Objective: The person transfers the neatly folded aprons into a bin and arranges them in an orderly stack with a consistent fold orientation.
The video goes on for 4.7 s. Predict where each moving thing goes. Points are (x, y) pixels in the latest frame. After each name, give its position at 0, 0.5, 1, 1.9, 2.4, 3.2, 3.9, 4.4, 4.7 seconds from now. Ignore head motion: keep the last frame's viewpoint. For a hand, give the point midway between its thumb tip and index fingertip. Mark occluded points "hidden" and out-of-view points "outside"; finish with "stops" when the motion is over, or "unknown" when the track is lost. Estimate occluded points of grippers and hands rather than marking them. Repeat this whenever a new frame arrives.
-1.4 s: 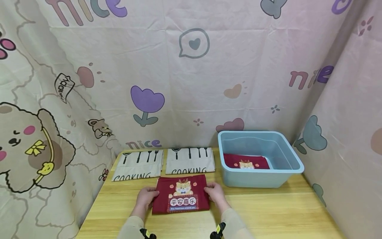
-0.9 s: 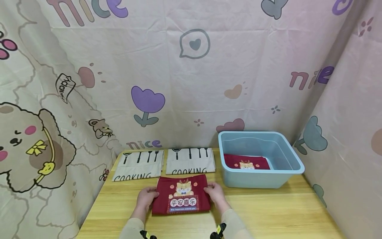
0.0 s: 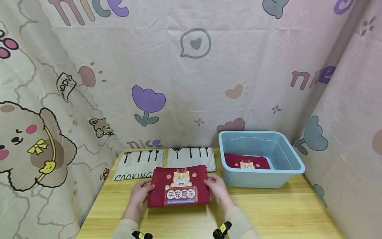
folded red apron with cartoon print: (180, 186) (178, 182) (176, 178) (181, 170) (186, 167) (198, 163) (210, 161) (218, 160) (224, 158)
left hand: (148, 184) (145, 179) (143, 175) (146, 166) (151, 163) (163, 158) (175, 156) (184, 155) (190, 154)
right hand: (202, 180) (201, 177) (201, 171) (206, 163) (212, 160) (224, 157) (236, 155) (244, 154) (251, 153)

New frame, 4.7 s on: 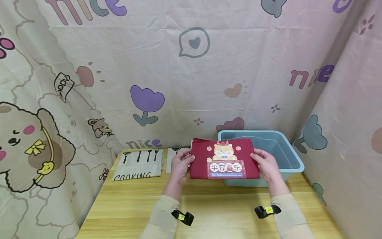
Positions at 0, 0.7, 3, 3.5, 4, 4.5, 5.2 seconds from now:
folded red apron with cartoon print: (224, 158) (239, 156) (259, 146) (259, 145) (257, 146) (246, 160) (246, 160)
left hand: (190, 154) (204, 151) (225, 143) (226, 141) (225, 143) (221, 141) (217, 145)
right hand: (250, 152) (263, 149) unknown

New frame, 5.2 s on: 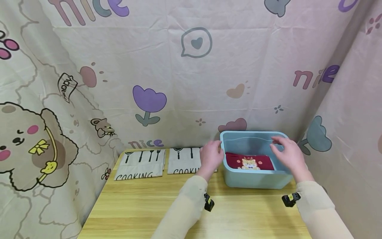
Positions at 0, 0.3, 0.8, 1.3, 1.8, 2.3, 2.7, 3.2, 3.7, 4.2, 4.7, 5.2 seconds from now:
folded white COOKING apron: (192, 161) (192, 161) (192, 161) (192, 161) (192, 161) (192, 161) (192, 161) (192, 159) (192, 162) (191, 166) (191, 171) (191, 176)
left hand: (219, 146) (215, 151) (204, 157) (195, 162) (189, 166) (186, 169) (183, 171) (183, 175) (182, 178) (181, 182) (180, 187) (179, 191)
right hand: (270, 143) (268, 145) (260, 149) (252, 153) (241, 158) (234, 160) (233, 161) (231, 161) (226, 159) (218, 156) (213, 158) (206, 163)

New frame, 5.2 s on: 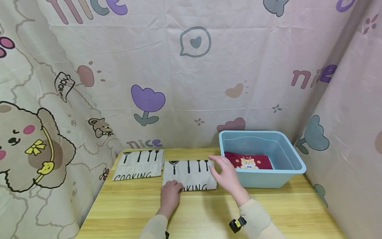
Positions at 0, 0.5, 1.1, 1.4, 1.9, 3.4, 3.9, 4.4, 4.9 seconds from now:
folded white COOKING apron: (190, 175) (188, 179) (188, 182) stops
left hand: (178, 191) (177, 196) (175, 199) (173, 196) (164, 185) (153, 180) (155, 180) stops
right hand: (206, 163) (204, 170) (206, 177) (208, 178) (210, 179) (213, 182) stops

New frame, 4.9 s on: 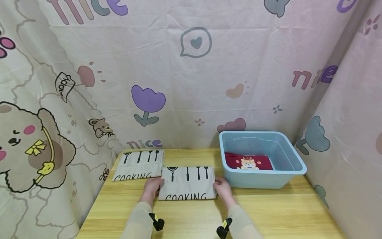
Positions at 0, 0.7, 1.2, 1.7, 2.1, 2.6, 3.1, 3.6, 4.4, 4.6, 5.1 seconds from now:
folded white COOKING apron: (188, 183) (187, 184) (187, 184) (187, 185) (186, 184) (184, 182) (182, 180) (179, 178) (176, 172) (177, 169) (181, 165)
left hand: (157, 182) (157, 183) (157, 183) (156, 184) (155, 183) (152, 180) (150, 178) (146, 175) (141, 169) (141, 167) (144, 161)
right hand: (212, 183) (211, 182) (211, 181) (210, 181) (209, 180) (207, 177) (206, 176) (204, 173) (203, 165) (204, 163) (209, 159)

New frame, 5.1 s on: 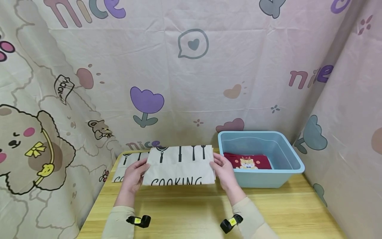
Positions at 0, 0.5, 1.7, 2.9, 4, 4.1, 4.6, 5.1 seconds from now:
folded white COOKING apron: (180, 165) (186, 161) (211, 158) (235, 155) (252, 149) (252, 149) (258, 147) (259, 147)
left hand: (143, 162) (150, 157) (174, 154) (199, 150) (218, 143) (218, 143) (224, 142) (225, 142)
right hand: (207, 159) (215, 156) (241, 152) (264, 150) (281, 144) (282, 143) (287, 142) (289, 141)

